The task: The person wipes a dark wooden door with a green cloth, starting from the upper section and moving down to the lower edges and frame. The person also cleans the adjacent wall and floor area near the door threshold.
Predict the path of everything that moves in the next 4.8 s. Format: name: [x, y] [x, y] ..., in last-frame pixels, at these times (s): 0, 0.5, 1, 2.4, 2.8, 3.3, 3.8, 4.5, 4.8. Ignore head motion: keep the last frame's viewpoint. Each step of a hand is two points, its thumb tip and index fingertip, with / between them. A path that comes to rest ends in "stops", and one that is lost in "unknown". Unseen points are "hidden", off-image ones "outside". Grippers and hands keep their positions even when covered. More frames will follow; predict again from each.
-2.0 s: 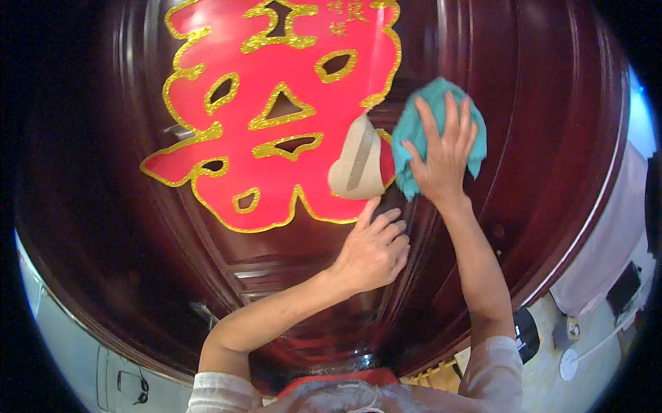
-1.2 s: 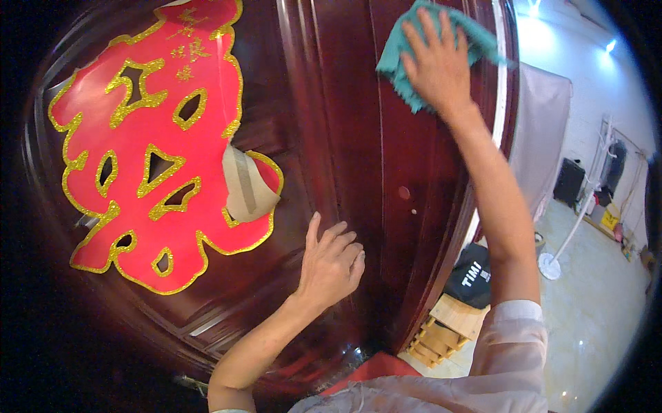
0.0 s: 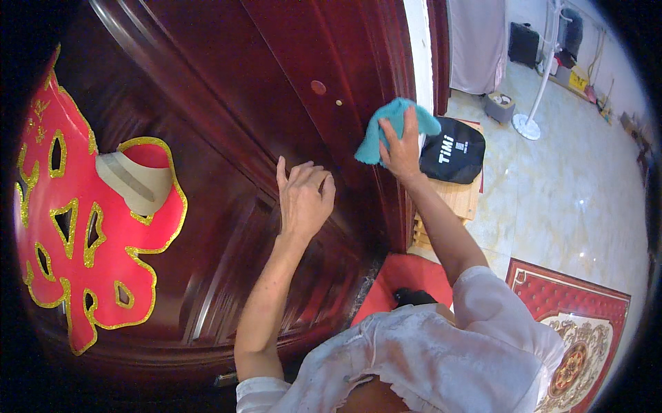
green cloth: [395, 128] [392, 139] [261, 85] [216, 286] [261, 236] [241, 273] [191, 360] [172, 372] [94, 368]
left hand: [329, 178]/[328, 175] [319, 193]/[317, 192] [317, 191]/[316, 191] [216, 326]/[203, 324] [227, 324]/[215, 322] [244, 331]/[235, 328] [245, 376]/[241, 374] [249, 412]/[246, 411] outside
right hand: [381, 139]/[379, 120] [378, 156]/[373, 131] [254, 96]/[240, 65] [221, 307]/[197, 315] [262, 254]/[244, 252] [246, 286]/[225, 286] [203, 369]/[190, 380] [189, 384]/[179, 388] [110, 387]/[99, 390]

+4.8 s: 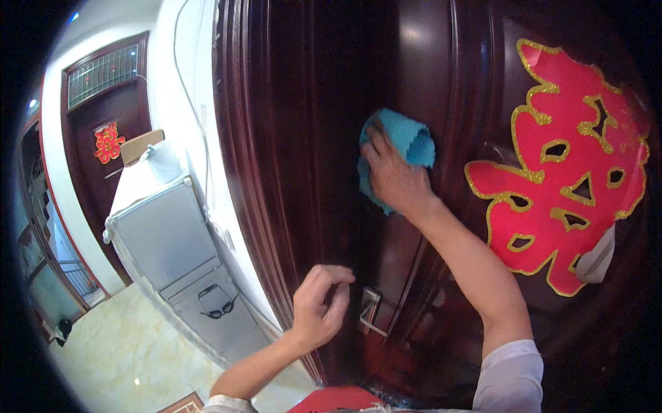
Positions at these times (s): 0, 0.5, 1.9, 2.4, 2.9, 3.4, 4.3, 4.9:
green cloth: [398, 153] [333, 36] hidden hidden hidden hidden hidden [646, 220]
left hand: [342, 287]/[348, 279] [310, 170]/[321, 148] [466, 121]/[473, 94] [494, 71]/[487, 45] [480, 74]/[479, 53] [458, 68]/[459, 52] [546, 326]/[564, 321] [523, 314]/[534, 309]
right hand: [376, 167]/[368, 147] [328, 31]/outside unknown

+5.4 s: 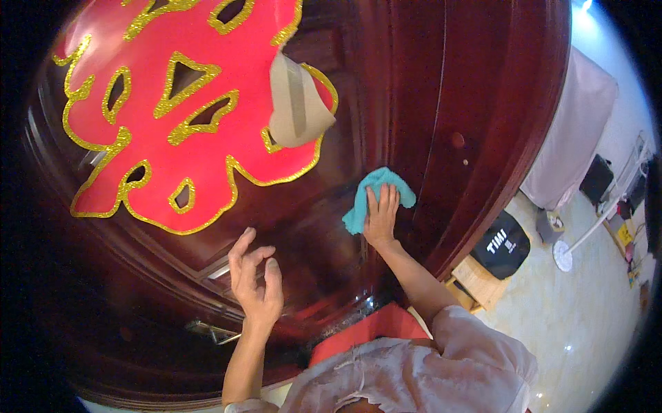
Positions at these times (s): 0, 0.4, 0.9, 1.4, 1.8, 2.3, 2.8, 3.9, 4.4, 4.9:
green cloth: [376, 196] [350, 214] [285, 280] [239, 374] [216, 380] [148, 322] [145, 319] [66, 269] [90, 269] [93, 275]
dark wooden door: [264, 217] [264, 217] [264, 217] [246, 236] [241, 231] [252, 229] [272, 199] [259, 177] [203, 162] [203, 162]
left hand: [269, 261]/[270, 252] [285, 267]/[285, 258] [278, 313]/[272, 307] [228, 372]/[217, 371] [216, 380]/[201, 379] [166, 323]/[149, 308] [162, 322]/[150, 303] [75, 284]/[62, 257] [98, 283]/[83, 266] [102, 285]/[85, 273]
right hand: [370, 208]/[368, 188] [339, 219]/[358, 200] [294, 300]/[278, 290] [230, 336]/[234, 329] [228, 343]/[234, 334] [223, 338]/[223, 329] [214, 287]/[222, 287] [221, 226]/[224, 223] [128, 293]/[119, 287] [118, 322]/[116, 331]

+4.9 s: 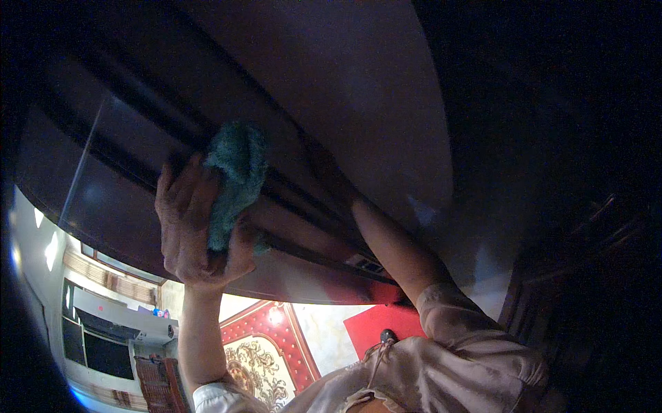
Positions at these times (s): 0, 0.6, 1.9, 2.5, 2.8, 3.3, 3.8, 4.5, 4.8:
green cloth: [235, 181] [238, 168] [373, 223] [403, 203] [369, 185] [322, 189] [240, 107] [176, 104] [159, 45]
dark wooden door: [584, 268] [584, 268] [613, 307] outside stops
left hand: [236, 217]/[213, 174] [230, 195]/[214, 159] [377, 237]/[376, 225] [401, 199]/[396, 190] [381, 224]/[369, 214] [370, 244]/[360, 236] [348, 239]/[343, 224] [278, 199]/[256, 187] [278, 199]/[260, 181]
right hand: [311, 149]/[304, 143] [313, 149]/[306, 143] [601, 248]/[596, 245] [409, 200]/[401, 195] [376, 175]/[368, 171] [325, 202]/[321, 188] [243, 118]/[233, 104] [201, 124]/[183, 100] [158, 61]/[152, 45]

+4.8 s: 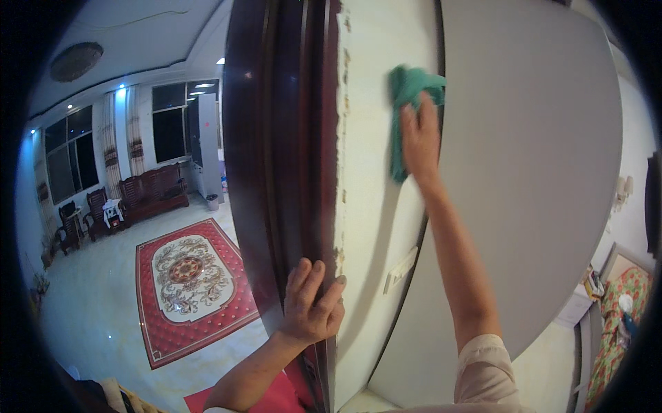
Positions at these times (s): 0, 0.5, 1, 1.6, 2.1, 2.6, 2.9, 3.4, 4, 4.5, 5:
green cloth: [410, 103] [299, 46] [396, 254] [539, 178] [494, 217] [303, 258] [302, 339] [325, 404] [299, 327] [324, 389] [302, 371]
left hand: [333, 298]/[338, 280] [332, 305]/[333, 288] [363, 344]/[356, 328] [425, 348]/[427, 331] [430, 347]/[437, 329] [353, 370]/[347, 356] [313, 381]/[301, 369] [301, 407]/[304, 405] [322, 336]/[295, 322] [317, 381]/[302, 381] [304, 370]/[287, 367]
right hand: [396, 117]/[407, 95] [299, 78]/[309, 31] [408, 275]/[404, 268] [507, 199]/[511, 177] [486, 240]/[479, 233] [322, 300]/[301, 290] [321, 363]/[304, 358] [321, 404]/[315, 394] [354, 371]/[348, 371] [344, 359]/[343, 357] [344, 359]/[341, 357]

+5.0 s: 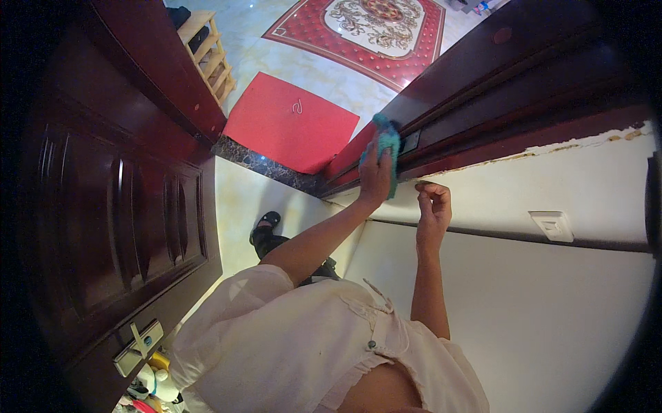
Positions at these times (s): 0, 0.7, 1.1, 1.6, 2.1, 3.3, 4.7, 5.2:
green cloth: [385, 150] [385, 193] [378, 174] [366, 169] [355, 181] [336, 187] [332, 190] [324, 193]
left hand: [389, 151]/[381, 131] [379, 176]/[375, 171] [384, 189]/[380, 172] [373, 165]/[369, 153] [357, 166]/[356, 164] [337, 195]/[339, 180] [333, 202]/[334, 193] [325, 187]/[324, 183]
right hand: [425, 194]/[427, 190] [428, 191]/[424, 189] [432, 189]/[426, 187] [432, 189]/[427, 189] [428, 190]/[424, 189] [275, 224]/[253, 224] [322, 222]/[319, 221] [320, 220]/[317, 219]

